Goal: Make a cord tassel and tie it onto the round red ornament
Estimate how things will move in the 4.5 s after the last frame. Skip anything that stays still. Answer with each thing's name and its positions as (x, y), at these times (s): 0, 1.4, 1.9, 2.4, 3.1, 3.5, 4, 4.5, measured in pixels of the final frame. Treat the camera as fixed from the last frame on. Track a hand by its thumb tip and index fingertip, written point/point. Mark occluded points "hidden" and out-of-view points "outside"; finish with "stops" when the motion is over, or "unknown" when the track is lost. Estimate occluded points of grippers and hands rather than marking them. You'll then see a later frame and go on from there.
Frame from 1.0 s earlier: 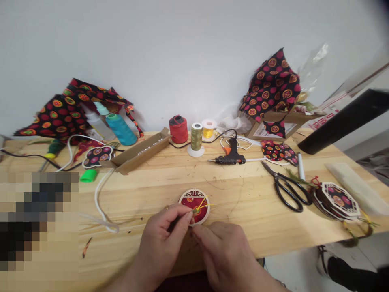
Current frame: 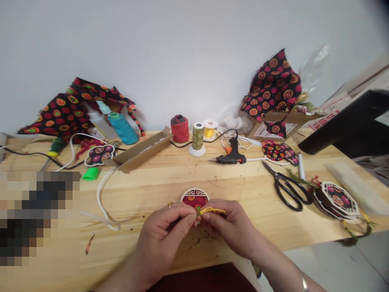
green tassel with yellow cord: (199, 212) (207, 233) (195, 207) (197, 208) (198, 210) (198, 212) (201, 211) (201, 211)
left hand: (192, 217)/(200, 223) (204, 228)/(210, 242) (193, 209)/(198, 213) (194, 211)/(201, 212) (189, 211)/(199, 209) (185, 206)/(194, 187) (199, 212)/(201, 227) (202, 213)/(201, 225)
right hand: (200, 214)/(198, 228) (215, 219)/(209, 231) (196, 214)/(195, 211) (195, 213)/(194, 213) (201, 209)/(198, 215) (200, 215)/(198, 216) stops

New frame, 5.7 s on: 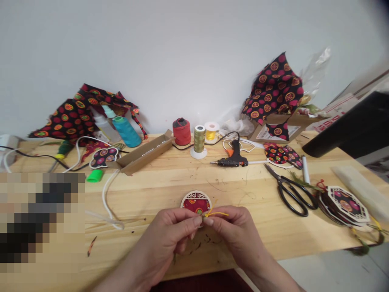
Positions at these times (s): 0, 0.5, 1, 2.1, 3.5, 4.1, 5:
green tassel with yellow cord: (203, 216) (204, 216) (198, 211) hidden (197, 214) (204, 225) (200, 217)
left hand: (205, 216)/(201, 233) (206, 219)/(205, 228) (196, 214)/(198, 218) (206, 239)/(212, 254) (193, 218)/(196, 221) (201, 227)/(205, 237) (194, 221)/(200, 223)
right hand: (204, 221)/(201, 224) (205, 220)/(202, 222) (202, 226)/(195, 232) (213, 237)/(211, 244) (204, 239)/(206, 261) (215, 248)/(208, 249) (206, 241)/(202, 257)

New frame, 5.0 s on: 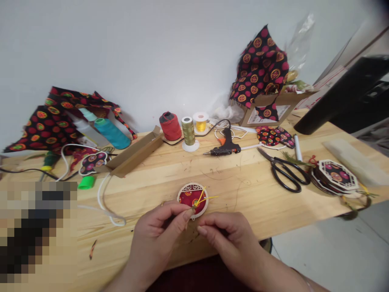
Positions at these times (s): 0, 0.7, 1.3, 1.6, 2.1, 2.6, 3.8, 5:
green tassel with yellow cord: (194, 208) (192, 208) (196, 219) (198, 226) (190, 206) (193, 209) (195, 208) (197, 208)
left hand: (188, 212)/(193, 213) (187, 213)/(192, 213) (203, 227)/(210, 240) (195, 227)/(195, 236) (190, 209)/(190, 214) (190, 211)/(191, 224) (192, 211)/(194, 222) (191, 214)/(197, 212)
right hand: (201, 230)/(199, 245) (205, 237)/(203, 251) (211, 228)/(206, 233) (197, 215)/(196, 226) (197, 215)/(190, 209) (195, 209)/(193, 218) (194, 209)/(194, 211) (197, 210)/(196, 211)

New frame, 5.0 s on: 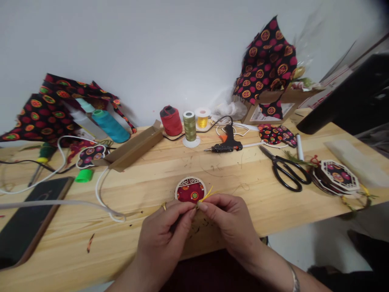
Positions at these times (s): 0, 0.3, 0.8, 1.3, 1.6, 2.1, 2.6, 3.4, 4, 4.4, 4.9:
green tassel with yellow cord: (198, 204) (198, 206) (198, 205) (199, 206) (199, 205) (199, 207) (200, 214) (198, 217) (190, 204) (196, 212) (188, 202)
left hand: (191, 210)/(198, 208) (191, 213)/(198, 212) (192, 207)/(200, 219) (197, 211)/(203, 210) (197, 205)/(197, 223) (198, 207)/(199, 215) (197, 216)/(200, 228) (196, 218)/(195, 234) (191, 207)/(191, 214) (196, 216)/(194, 227) (188, 203)/(189, 217)
right hand: (197, 206)/(197, 208) (197, 207)/(196, 208) (200, 205)/(198, 209) (200, 206)/(197, 211) (200, 206)/(199, 210) (200, 213)/(195, 203) (211, 197)/(203, 203) (199, 202)/(195, 204) (206, 196)/(201, 192) (197, 202)/(196, 206) (196, 212)/(191, 215)

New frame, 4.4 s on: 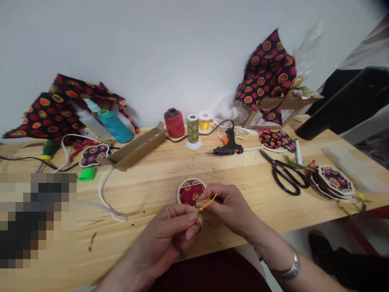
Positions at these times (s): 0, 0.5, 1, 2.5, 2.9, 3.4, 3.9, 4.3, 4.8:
green tassel with yellow cord: (199, 212) (191, 203) (192, 203) (202, 224) (196, 212) (195, 206) (194, 206) (200, 210) (201, 215)
left hand: (199, 215)/(198, 226) (191, 203)/(192, 217) (188, 206)/(193, 205) (196, 224)/(194, 245) (190, 216)/(193, 225) (188, 210)/(195, 211) (187, 208)/(194, 210) (195, 214)/(201, 221) (196, 217)/(199, 235)
right hand: (200, 202)/(199, 206) (199, 213)/(194, 215) (198, 222)/(189, 224) (199, 208)/(199, 212) (200, 215)/(195, 219) (204, 230)/(190, 223) (206, 234)/(201, 246) (215, 224)/(204, 224) (199, 209)/(200, 212)

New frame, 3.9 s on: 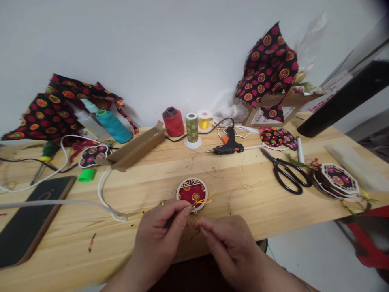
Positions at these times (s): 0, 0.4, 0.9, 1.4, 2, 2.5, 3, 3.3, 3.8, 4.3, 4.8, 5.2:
green tassel with yellow cord: (193, 207) (199, 211) (201, 216) (194, 207) (194, 208) (208, 232) (192, 204) (191, 205) (193, 207) (190, 201) (193, 207) (196, 212)
left hand: (186, 209)/(193, 210) (195, 215)/(201, 222) (195, 218)/(198, 236) (188, 210)/(194, 213) (188, 210)/(194, 214) (204, 231)/(205, 251) (188, 208)/(191, 217) (187, 208)/(192, 211) (189, 210)/(193, 210) (188, 202)/(192, 204) (201, 225)/(202, 244) (192, 213)/(196, 225)
right hand: (205, 235)/(201, 247) (215, 225)/(203, 225) (198, 210)/(199, 213) (200, 226)/(188, 229) (203, 232)/(194, 238) (211, 220)/(204, 229) (195, 212)/(192, 215) (197, 219)/(188, 219) (198, 223)/(189, 231) (200, 227)/(193, 230) (201, 216)/(194, 225) (195, 212)/(195, 215)

